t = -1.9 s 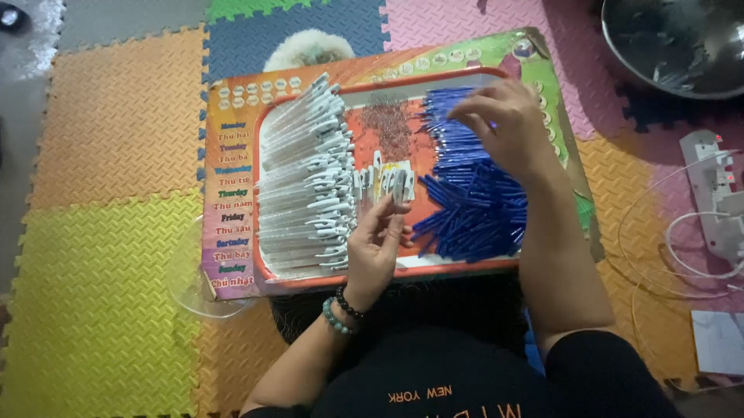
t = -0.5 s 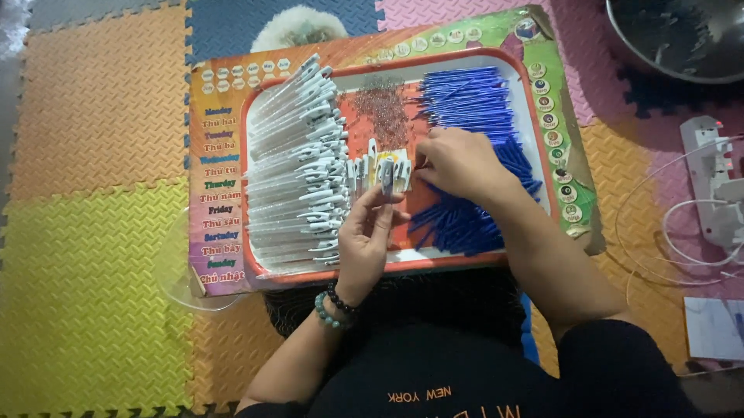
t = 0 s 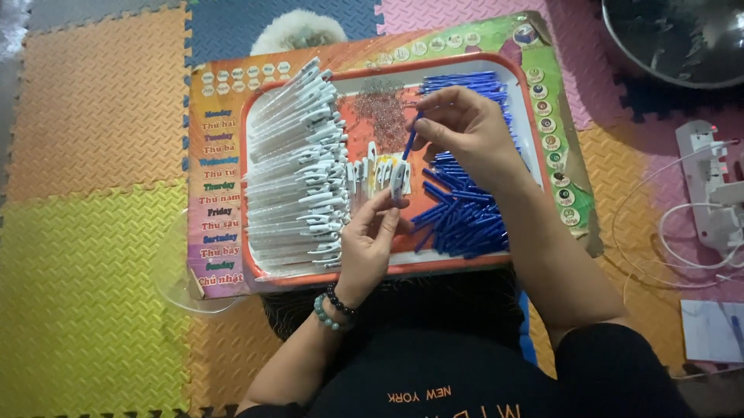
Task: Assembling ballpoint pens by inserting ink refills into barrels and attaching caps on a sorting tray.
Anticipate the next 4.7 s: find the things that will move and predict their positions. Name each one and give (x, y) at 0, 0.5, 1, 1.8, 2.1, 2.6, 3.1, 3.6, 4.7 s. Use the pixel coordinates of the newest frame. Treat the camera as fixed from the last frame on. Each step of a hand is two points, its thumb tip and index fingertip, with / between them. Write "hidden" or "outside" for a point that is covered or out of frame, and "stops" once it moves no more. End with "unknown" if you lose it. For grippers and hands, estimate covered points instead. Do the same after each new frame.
clear pen barrel with white clip: (394, 193) (397, 194) (399, 196) (402, 200) (402, 205) (401, 207) (396, 198) stops
blue plastic pen plunger: (412, 137) (413, 140) (409, 151) (408, 161) (403, 172) (400, 179) (399, 169) stops
left hand: (394, 209)/(394, 186) (395, 210)/(395, 186) (399, 212)/(396, 187) (403, 217)/(400, 190) (404, 216)/(406, 197) (404, 218)/(405, 196) (399, 212)/(405, 194) (400, 209)/(405, 191) (397, 211)/(401, 189)
right hand: (420, 124)/(422, 103) (419, 127)/(422, 111) (415, 139)/(415, 125) (411, 147)/(410, 132) (405, 160)/(399, 148) (399, 167)/(396, 159) (405, 159)/(402, 156) (404, 164)/(409, 164) (404, 159)/(406, 161)

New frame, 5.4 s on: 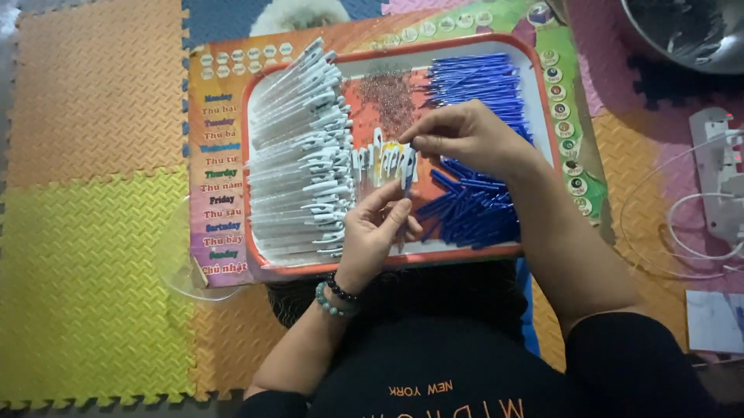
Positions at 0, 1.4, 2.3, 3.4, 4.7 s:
clear pen barrel with white clip: hidden hidden (398, 161) (404, 180) (406, 180)
left hand: (402, 202)/(403, 179) (212, 198)/(213, 195) (401, 184)/(398, 165) (408, 202)/(405, 182) (409, 207)/(401, 183)
right hand: (414, 144)/(408, 140) (421, 120)/(426, 113) (423, 115)/(421, 106) (419, 138)/(408, 125) (479, 114)/(485, 112)

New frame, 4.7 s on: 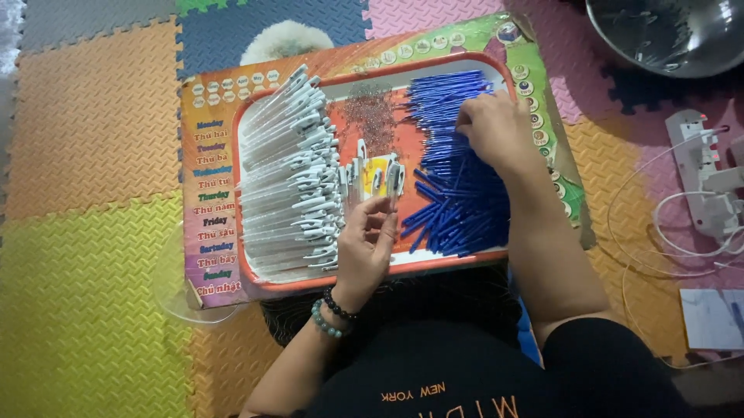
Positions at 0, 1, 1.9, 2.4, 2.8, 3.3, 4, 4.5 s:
blue plastic pen plunger: hidden hidden hidden hidden hidden (404, 139) (404, 151) (404, 160)
right hand: (461, 130)/(466, 128) (425, 127)/(426, 135) (431, 116)/(426, 117) (411, 158)/(402, 127) (422, 178)/(431, 174) (412, 132)/(410, 110) (406, 146)/(400, 130) (407, 145)/(403, 135)

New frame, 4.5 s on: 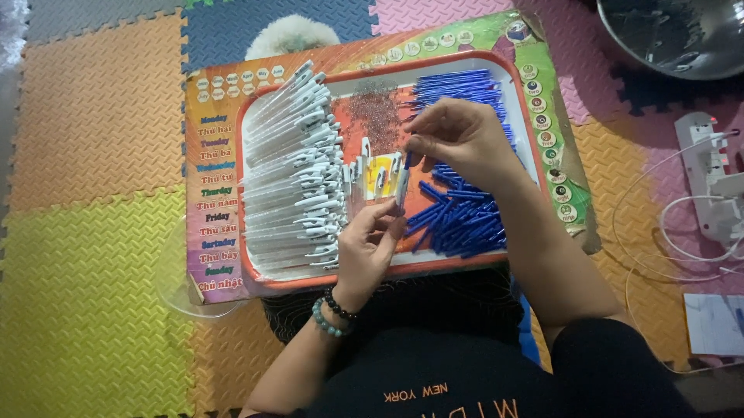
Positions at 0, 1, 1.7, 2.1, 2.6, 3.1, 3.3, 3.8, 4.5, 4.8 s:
clear pen barrel with white clip: (400, 199) (396, 199) (394, 197) (395, 196) (394, 198) (397, 198) (397, 200) (399, 201) (381, 199) (118, 220)
blue plastic pen plunger: (409, 157) (405, 155) (398, 163) (401, 163) (400, 165) (403, 168) (404, 169) (406, 170) (381, 170) (84, 188)
left hand: (403, 220)/(396, 197) (400, 218)/(395, 196) (396, 216)/(393, 196) (397, 216)/(395, 198) (394, 212)/(401, 205) (402, 218)/(400, 202) (400, 217)/(399, 200) (400, 217)/(399, 201) (389, 225)/(374, 192) (142, 233)/(125, 221)
right hand: (412, 141)/(409, 131) (416, 142)/(403, 135) (407, 155)/(404, 151) (405, 164)/(408, 162) (405, 159)/(403, 158) (405, 166)/(412, 168) (402, 168)/(409, 166) (401, 169)/(411, 172) (412, 136)/(407, 131) (429, 163)/(429, 156)

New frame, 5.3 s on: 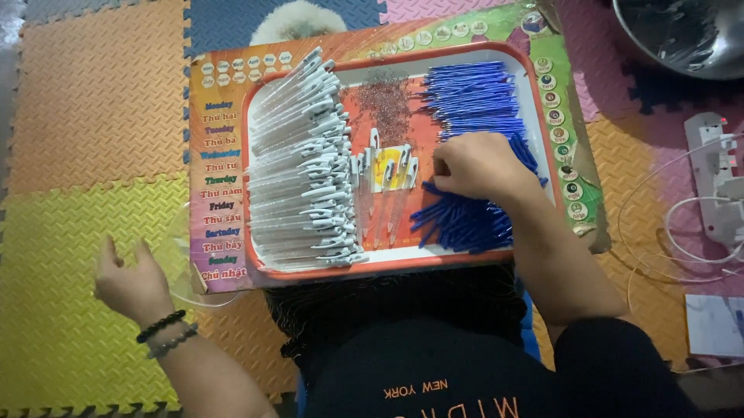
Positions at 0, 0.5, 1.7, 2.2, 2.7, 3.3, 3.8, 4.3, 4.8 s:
left hand: (142, 245)/(107, 240) (416, 224)/(411, 201) (421, 218)/(417, 189) (422, 217)/(417, 186) (420, 213)/(418, 190) (418, 215)/(408, 184) (413, 224)/(413, 189) (411, 222)/(417, 191) (409, 219)/(413, 189)
right hand: (446, 183)/(449, 176) (432, 150)/(435, 141) (414, 154)/(417, 145) (417, 162)/(420, 151) (474, 137)/(473, 129) (443, 117)/(440, 115) (437, 140)/(441, 142) (440, 150)/(426, 140) (444, 151)/(427, 141)

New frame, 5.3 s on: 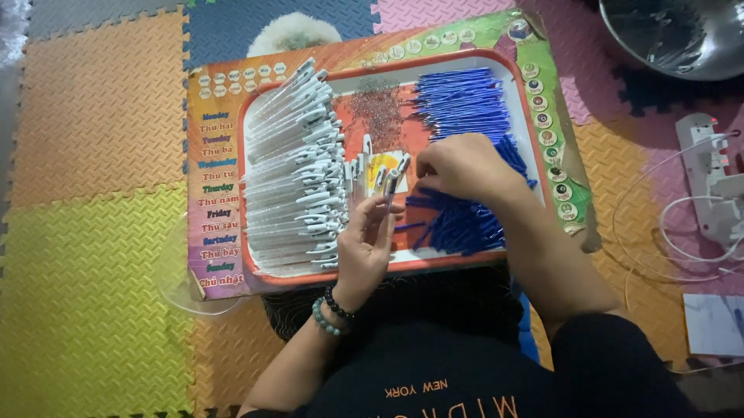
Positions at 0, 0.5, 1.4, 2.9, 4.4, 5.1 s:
clear pen barrel with white clip: (387, 197) (391, 195) (404, 195) (399, 194) stops
blue plastic pen plunger: hidden (419, 145) (415, 151) (409, 151) (407, 155) (405, 165)
right hand: (426, 179)/(430, 177) (422, 121)/(417, 111) (422, 135)/(422, 120) (411, 139)/(410, 128) (414, 145)/(405, 139) (406, 158)/(411, 161)

